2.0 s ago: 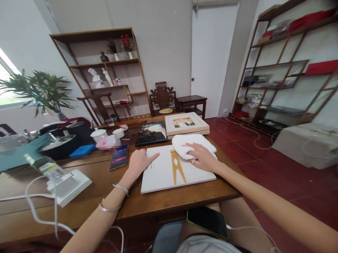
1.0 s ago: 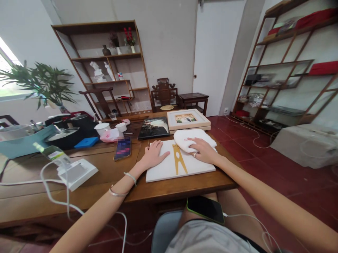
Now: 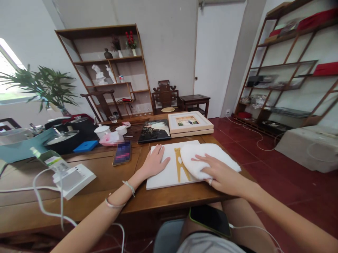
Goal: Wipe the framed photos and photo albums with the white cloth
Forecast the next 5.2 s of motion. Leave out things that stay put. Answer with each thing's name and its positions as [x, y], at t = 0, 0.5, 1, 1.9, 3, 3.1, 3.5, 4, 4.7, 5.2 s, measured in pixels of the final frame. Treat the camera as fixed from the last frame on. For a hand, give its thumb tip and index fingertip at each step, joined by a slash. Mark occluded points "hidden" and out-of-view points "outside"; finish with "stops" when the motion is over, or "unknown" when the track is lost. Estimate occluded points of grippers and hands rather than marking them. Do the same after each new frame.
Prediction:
white cloth: [208, 160] [197, 140] [208, 158] [209, 159] [207, 168] [206, 164] [191, 143] [196, 165] [186, 152] [191, 160]
right hand: [209, 178]/[199, 178] [193, 153]/[185, 150] [210, 177]/[200, 177] [206, 177]/[196, 175] [202, 189]/[191, 187] [204, 184]/[192, 182] [184, 152]/[179, 154] [191, 186]/[183, 185] [179, 171]/[172, 168] [181, 181]/[175, 178]

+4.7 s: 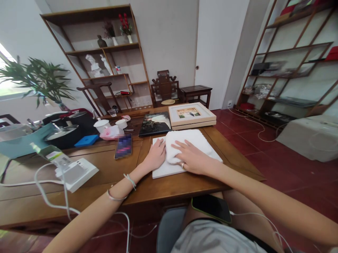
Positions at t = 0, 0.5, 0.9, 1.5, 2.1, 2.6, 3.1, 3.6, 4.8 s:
white cloth: [188, 144] [193, 152] [187, 168] [192, 129] [167, 135] [201, 134] [211, 149] [203, 136] [204, 137]
left hand: [165, 149]/[169, 143] [165, 148]/[167, 143] [165, 149]/[167, 143] [166, 149]/[167, 143] [171, 152]/[170, 146] [173, 153]/[168, 143] [169, 151]/[168, 144] stops
right hand: [181, 163]/[174, 160] [183, 173]/[177, 170] [173, 191]/[171, 183] [207, 144]/[192, 142] [167, 142]/[160, 143] [203, 144]/[191, 144] [209, 165]/[199, 163] [195, 145]/[191, 145] [198, 148]/[194, 149]

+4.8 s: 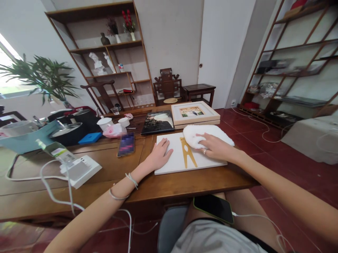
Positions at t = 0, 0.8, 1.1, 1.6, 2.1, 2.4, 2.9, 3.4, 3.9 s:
white cloth: [207, 136] [204, 134] [201, 133] [206, 154] [193, 133] [199, 147] [196, 146] [191, 139] [195, 152]
right hand: [200, 148]/[197, 148] [194, 144]/[192, 145] [191, 144]/[187, 144] [202, 173]/[195, 173] [183, 143]/[180, 144] [191, 165]/[185, 164] [188, 161]/[183, 161] [183, 154]/[180, 153] [186, 170]/[181, 167]

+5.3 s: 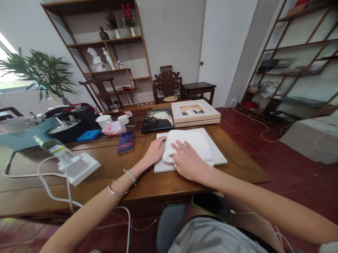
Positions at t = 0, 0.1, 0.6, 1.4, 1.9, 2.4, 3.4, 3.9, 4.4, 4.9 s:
white cloth: [187, 146] [185, 156] [209, 141] [175, 131] [208, 133] [218, 150] [220, 153] [204, 131] [222, 155] [198, 131]
left hand: [163, 142]/[169, 139] [162, 140]/[168, 137] [169, 146]/[171, 142] stops
right hand: [175, 162]/[173, 159] [173, 176]/[171, 170] [202, 154]/[197, 153] [162, 131]/[167, 134] [202, 146]/[199, 146] [217, 168]/[212, 169] [207, 171]/[207, 171] [198, 139]/[191, 139] [211, 169]/[206, 169] [185, 139]/[184, 139]

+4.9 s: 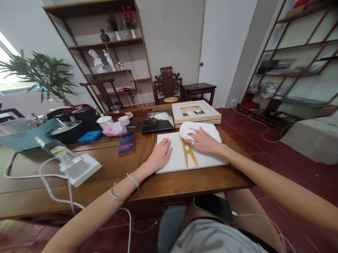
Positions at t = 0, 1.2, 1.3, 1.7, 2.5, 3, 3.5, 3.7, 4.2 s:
white cloth: [199, 132] [192, 135] [192, 138] [200, 159] [192, 143] [199, 156] [186, 164] [198, 154] [223, 156]
left hand: [171, 148]/[173, 143] [172, 148]/[173, 143] [171, 148]/[173, 143] [169, 147]/[173, 143] [170, 148]/[174, 143] [170, 148]/[173, 143] [164, 143]/[170, 141] [169, 146]/[173, 143] [176, 152]/[174, 144]
right hand: [186, 140]/[184, 140] [179, 147]/[178, 144] [180, 152]/[179, 149] [187, 183]/[187, 179] [178, 159]/[179, 156] [192, 177]/[184, 173] [170, 187]/[168, 178] [187, 171]/[182, 166] [229, 170]/[221, 181]

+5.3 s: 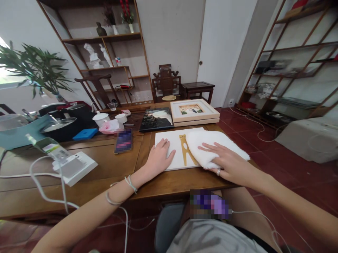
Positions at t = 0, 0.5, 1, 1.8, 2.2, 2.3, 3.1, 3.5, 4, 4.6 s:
white cloth: [214, 148] [201, 130] [214, 144] [183, 132] [196, 131] [199, 130] [191, 139] [172, 132] [190, 131] [187, 149]
left hand: [174, 151]/[171, 144] [174, 151]/[172, 145] [175, 153]/[171, 144] [175, 153]/[172, 144] [175, 152]/[172, 144] [175, 153]/[172, 144] [175, 152]/[176, 145] [175, 153]/[173, 144] [174, 151]/[172, 145] [165, 138]/[164, 133]
right hand: [209, 166]/[206, 167] [193, 136]/[190, 138] [210, 156]/[205, 157] [168, 131]/[172, 134] [183, 131]/[186, 135] [185, 130]/[188, 135] [183, 148]/[184, 150] [157, 132]/[163, 135] [176, 130]/[179, 133] [181, 167]/[177, 168]

